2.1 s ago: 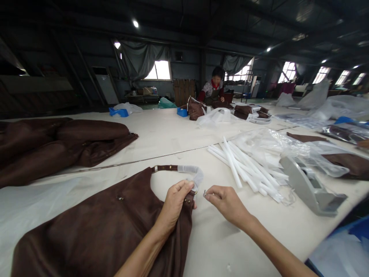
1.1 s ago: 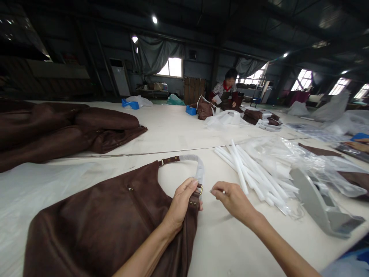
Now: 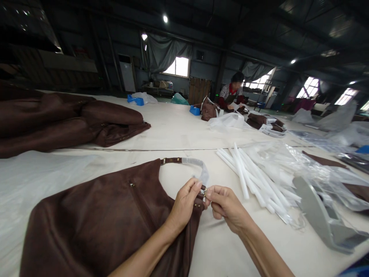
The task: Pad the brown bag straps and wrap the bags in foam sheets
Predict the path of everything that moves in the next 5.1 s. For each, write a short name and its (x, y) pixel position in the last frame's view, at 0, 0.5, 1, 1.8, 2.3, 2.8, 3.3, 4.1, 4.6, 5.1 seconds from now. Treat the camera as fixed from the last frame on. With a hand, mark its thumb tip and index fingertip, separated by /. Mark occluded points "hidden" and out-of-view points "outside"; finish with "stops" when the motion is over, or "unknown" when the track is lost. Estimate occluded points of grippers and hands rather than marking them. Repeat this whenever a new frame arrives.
brown leather shoulder bag: (118, 221) (120, 203) (111, 230) (115, 224) (119, 222) (120, 201) (123, 199) (126, 199) (122, 201) (122, 201)
barcode hang tag in clear sleeve: hidden hidden hidden hidden hidden hidden hidden hidden (237, 213) (225, 196)
left hand: (202, 183)/(201, 192) (204, 190)/(208, 192) (201, 185)/(203, 191) (208, 184)/(209, 188) (211, 183)/(213, 186) (215, 190)/(217, 196) (218, 189)/(218, 199) (228, 193)/(219, 196) (223, 187)/(222, 189) (224, 194)/(224, 187)
right hand: (207, 193)/(210, 201) (207, 195)/(208, 199) (218, 199)/(220, 200) (213, 194)/(212, 199) (213, 194)/(213, 198) (218, 191)/(217, 197) (219, 192)/(218, 198) (220, 213)/(219, 205) (236, 213)/(238, 217) (227, 189)/(225, 196)

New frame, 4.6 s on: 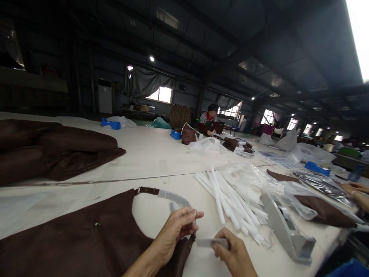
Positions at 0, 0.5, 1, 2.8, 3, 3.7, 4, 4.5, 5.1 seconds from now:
barcode hang tag in clear sleeve: (214, 243) (201, 224) (199, 234) (191, 245) (192, 242) (193, 244) (194, 249) (193, 251) (191, 240)
left hand: (198, 213)/(199, 216) (199, 221)/(200, 215) (196, 219)/(197, 213) (192, 224)/(193, 232) (191, 220)/(191, 224) (192, 229)/(191, 224) (190, 231)/(191, 217) (188, 240)/(192, 225) (184, 222)/(183, 212)
right hand: (214, 244)/(216, 248) (203, 216)/(202, 224) (199, 219)/(199, 230) (192, 230)/(192, 241) (196, 227)/(191, 230) (191, 230)/(191, 233) (196, 237)/(195, 240) (194, 228)/(197, 239) (205, 241)/(201, 245)

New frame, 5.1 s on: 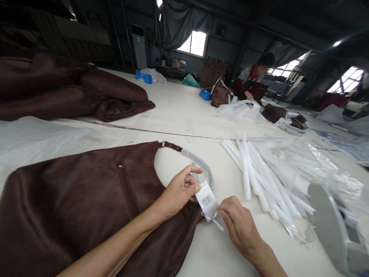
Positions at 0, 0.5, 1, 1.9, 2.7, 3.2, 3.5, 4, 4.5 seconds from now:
brown leather shoulder bag: (101, 206) (101, 206) (101, 206) (112, 189) (125, 196) (117, 239) (132, 250) (149, 222) (115, 252)
barcode hang tag in clear sleeve: (206, 201) (236, 206) (265, 211) (263, 232) (236, 211) stops
left hand: (202, 187)/(201, 175) (237, 184)/(259, 169) (172, 206)/(178, 188) (223, 188)/(216, 186) (193, 167)/(186, 169) (135, 190)/(138, 178) (164, 185)/(156, 190) (198, 188)/(192, 185) (117, 179)/(122, 174)
right hand: (223, 210)/(217, 212) (218, 211)/(229, 194) (241, 212)/(245, 202) (253, 224)/(249, 217) (191, 244)/(191, 215) (217, 254)/(204, 260) (245, 205)/(238, 201) (223, 180)/(220, 179) (225, 234)/(224, 217)

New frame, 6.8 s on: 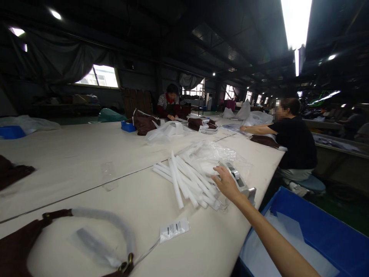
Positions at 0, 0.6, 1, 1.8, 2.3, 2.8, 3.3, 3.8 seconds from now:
small white foam sheet: hidden (218, 163) (186, 225) outside (137, 249) (152, 236) outside outside
right hand: (214, 175)/(210, 172) (223, 160)/(224, 167) (189, 193)/(197, 199) (162, 188)/(170, 188) (146, 250)/(146, 243) (157, 233)/(167, 231) outside outside

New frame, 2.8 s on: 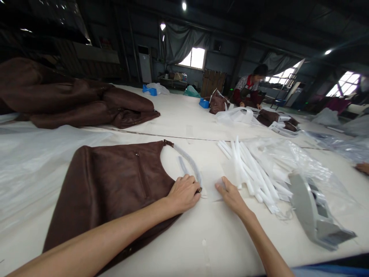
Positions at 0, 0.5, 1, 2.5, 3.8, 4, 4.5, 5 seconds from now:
brown leather shoulder bag: (112, 194) (101, 194) (107, 179) (94, 200) (106, 189) (105, 185) (105, 192) (112, 191)
barcode hang tag in clear sleeve: (226, 194) (226, 194) (226, 194) (176, 238) (179, 235) stops
small white foam sheet: (212, 185) (210, 217) (195, 205) (186, 201) (186, 196) (185, 195) (184, 201) (186, 208)
left hand: (199, 194)/(197, 196) (190, 195)/(187, 202) (183, 193)/(183, 199) (185, 193)/(184, 202) (182, 198)/(184, 213) (184, 206)/(187, 212) (185, 205)/(187, 205) (184, 206)/(183, 206)
right hand: (216, 185)/(222, 189) (214, 222)/(208, 214) (196, 202)/(202, 201) (182, 247)/(179, 241) (186, 201)/(192, 199) (187, 206)/(190, 184) (188, 201)/(189, 198) (196, 206)/(183, 209)

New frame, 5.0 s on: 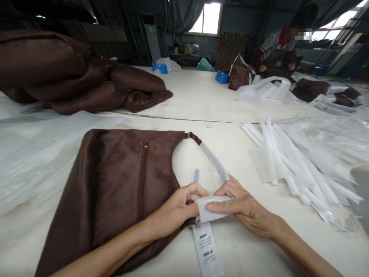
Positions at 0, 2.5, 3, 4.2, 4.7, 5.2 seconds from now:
brown leather shoulder bag: (118, 192) (139, 161) (109, 188) hidden hidden hidden
small white foam sheet: (212, 209) (209, 197) (208, 199) hidden hidden hidden
piece of clear tape: hidden outside (210, 202) hidden hidden hidden
left hand: (210, 209)/(208, 205) (213, 198)/(203, 203) (211, 201)/(204, 206) unknown
right hand: (224, 207)/(208, 210) outside (212, 205)/(215, 216) unknown

